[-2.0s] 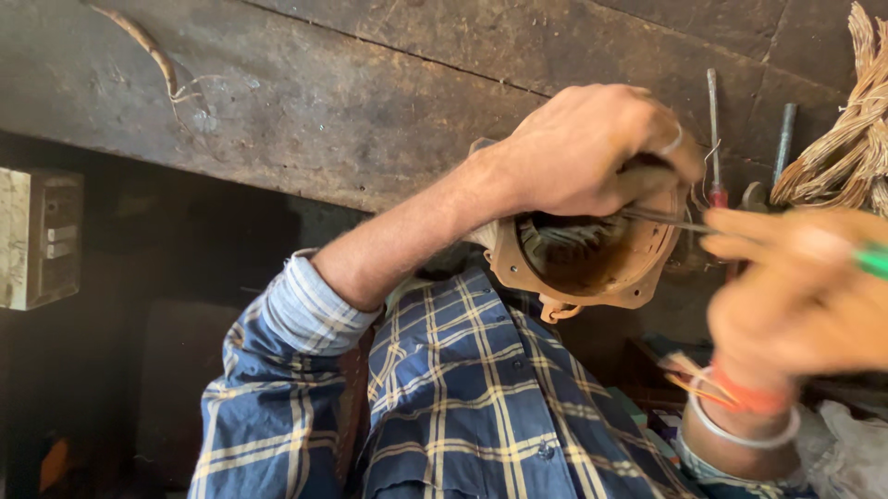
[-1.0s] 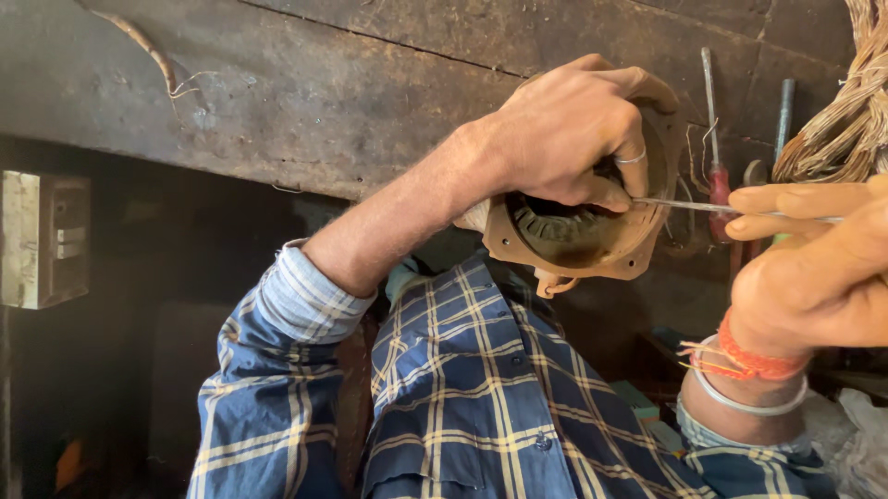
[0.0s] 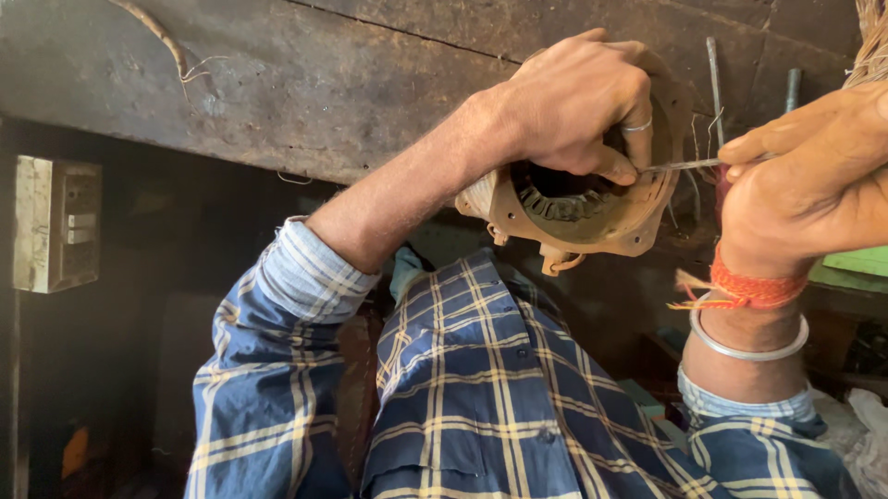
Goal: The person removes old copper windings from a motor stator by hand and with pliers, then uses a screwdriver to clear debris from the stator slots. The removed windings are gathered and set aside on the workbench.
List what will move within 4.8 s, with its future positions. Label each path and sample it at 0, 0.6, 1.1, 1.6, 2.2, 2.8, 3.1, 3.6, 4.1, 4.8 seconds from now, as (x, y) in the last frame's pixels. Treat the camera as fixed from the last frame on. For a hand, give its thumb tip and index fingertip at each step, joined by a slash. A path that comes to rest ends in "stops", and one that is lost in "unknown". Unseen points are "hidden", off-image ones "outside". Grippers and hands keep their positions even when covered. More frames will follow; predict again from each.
rusty motor stator housing: (576, 183) (582, 190) (580, 188) (575, 181) (575, 177) (571, 178) (583, 181) (581, 186) (591, 191) (597, 163)
green-handled screwdriver: (749, 159) (780, 163) (782, 206) (768, 230) (739, 205) (730, 228) (712, 221) (716, 215) (768, 191) (790, 240)
left hand: (615, 184)/(638, 170) (620, 202)/(609, 153) (629, 191)/(633, 158) (652, 40)/(652, 21) (634, 16)/outside (630, 13)/outside (637, 23)/outside (676, 75)/(689, 38) (635, 188)/(654, 175) (617, 17)/(635, 2)
right hand: outside/(773, 148) (853, 89)/(778, 131) (810, 153)/(755, 186) (794, 173)/(748, 212) (714, 157)/(700, 190) (700, 156)/(704, 194) (648, 172)/(668, 200) (657, 194)/(673, 202) (862, 152)/(816, 192) (735, 273)/(793, 283)

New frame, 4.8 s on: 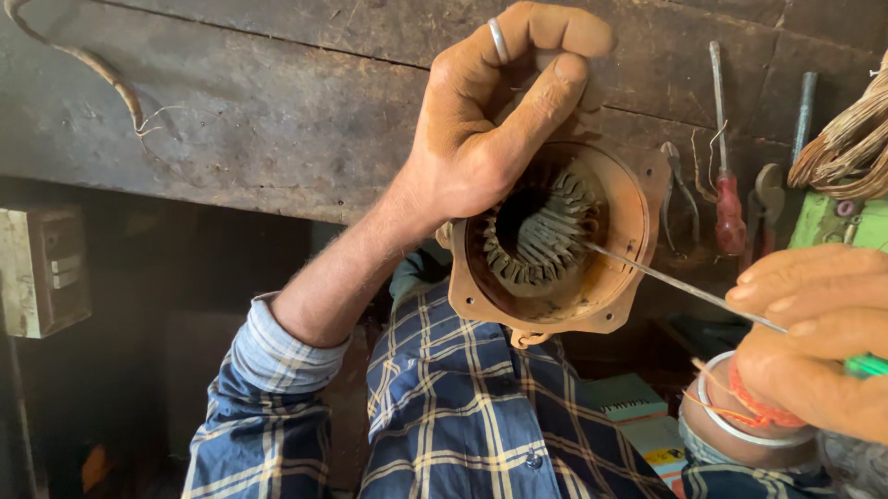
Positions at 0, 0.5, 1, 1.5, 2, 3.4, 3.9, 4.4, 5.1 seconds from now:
rusty motor stator housing: (555, 229) (555, 231) (548, 243) (536, 247) (542, 233) (543, 235) (546, 230) (572, 229) (572, 235)
green-handled screwdriver: (763, 322) (757, 331) (760, 322) (748, 315) (765, 307) (751, 269) (758, 269) (778, 263) (773, 279)
left hand: (567, 76)/(587, 59) (569, 81)/(588, 62) (601, 264)/(624, 248) (569, 269)/(586, 249) (574, 267)/(572, 221) (576, 260)/(600, 191) (607, 223)/(729, 195) (615, 248)/(686, 230) (585, 254)/(690, 231)
right hand: (704, 354)/(766, 370) (691, 300)/(728, 320) (713, 335)/(739, 355) (790, 259)/(745, 294) (801, 245)/(740, 281) (842, 232)/(767, 255) (851, 203)/(776, 237) (857, 207)/(808, 239) (837, 255)/(785, 275)

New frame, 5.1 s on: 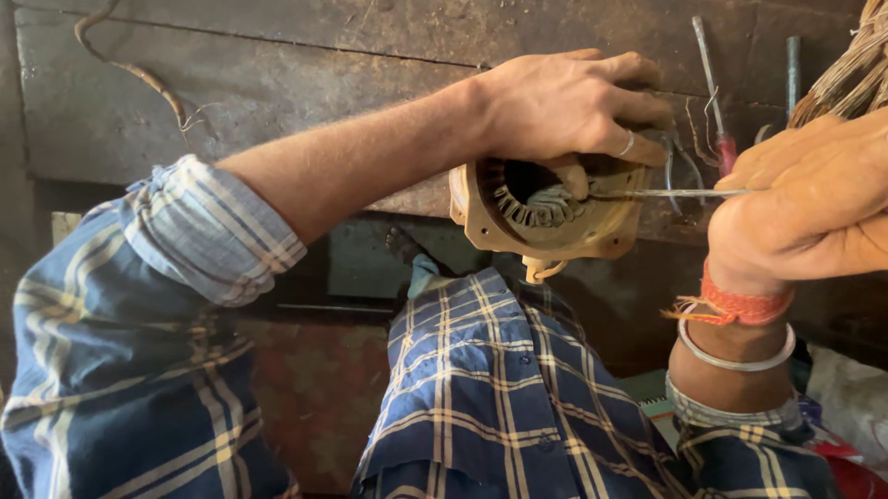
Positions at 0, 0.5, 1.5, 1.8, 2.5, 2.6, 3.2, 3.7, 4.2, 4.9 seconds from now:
rusty motor stator housing: (552, 180) (548, 178) (543, 174) (543, 175) (548, 177) (535, 173) (543, 167) (533, 166) (531, 169) (533, 142)
green-handled screwdriver: (749, 193) (747, 191) (740, 185) (741, 185) (751, 198) (751, 200) (724, 221) (728, 226) (672, 216) (663, 212)
left hand: (568, 200)/(668, 161) (567, 197)/(667, 157) (561, 177)/(658, 159) (560, 182)/(656, 155) (587, 178)/(658, 155) (582, 178)/(648, 143) (588, 86)/(648, 87) (585, 72)/(653, 60) (583, 66)/(637, 35) (567, 52)/(627, 14)
right hand: (809, 154)/(764, 189) (789, 162)/(746, 200) (771, 167)/(735, 214) (764, 155)/(736, 202) (816, 137)/(788, 151) (826, 147)/(801, 164) (718, 160)/(706, 220) (708, 148)/(698, 208) (618, 179)/(636, 185) (604, 203)/(615, 174)

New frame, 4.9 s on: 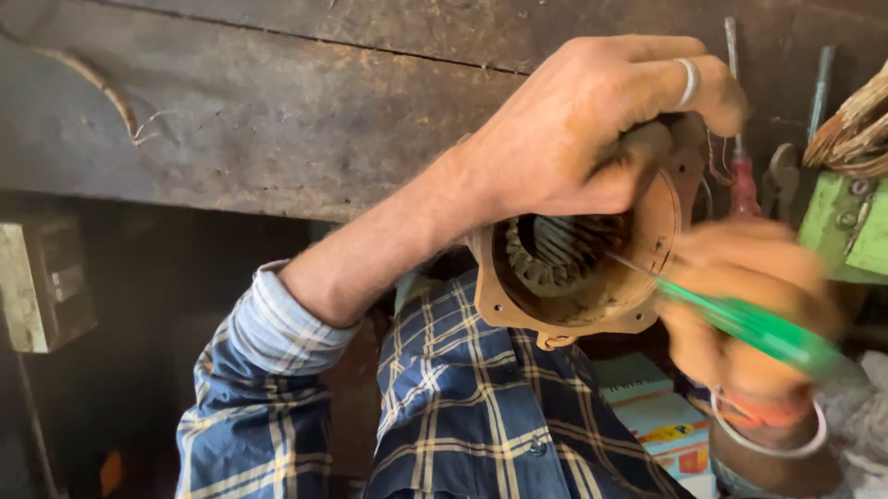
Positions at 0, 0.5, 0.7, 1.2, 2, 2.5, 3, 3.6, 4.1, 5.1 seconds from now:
rusty motor stator housing: (583, 233) (577, 234) (573, 237) (572, 229) (575, 185) (568, 181) (612, 243) (617, 238) (599, 239) (600, 245)
green-handled screwdriver: (715, 310) (796, 322) (822, 305) (803, 308) (746, 228) (753, 285) (712, 318) (755, 347) (792, 357) (794, 371)
left hand: (628, 135)/(712, 117) (620, 258)/(657, 257) (606, 278)/(632, 273) (605, 276)/(628, 269) (605, 297)/(589, 237) (582, 296)/(588, 242) (558, 369)/(551, 240) (588, 383)/(576, 255) (579, 358)/(577, 260) (580, 366)/(578, 272)
right hand: (647, 287)/(663, 261) (804, 333)/(799, 315) (808, 324)/(791, 304) (811, 313)/(759, 297) (797, 228)/(723, 244) (776, 280)/(701, 263) (667, 320)/(678, 308) (736, 334)/(752, 306) (838, 363)/(745, 343) (762, 354)/(758, 359)

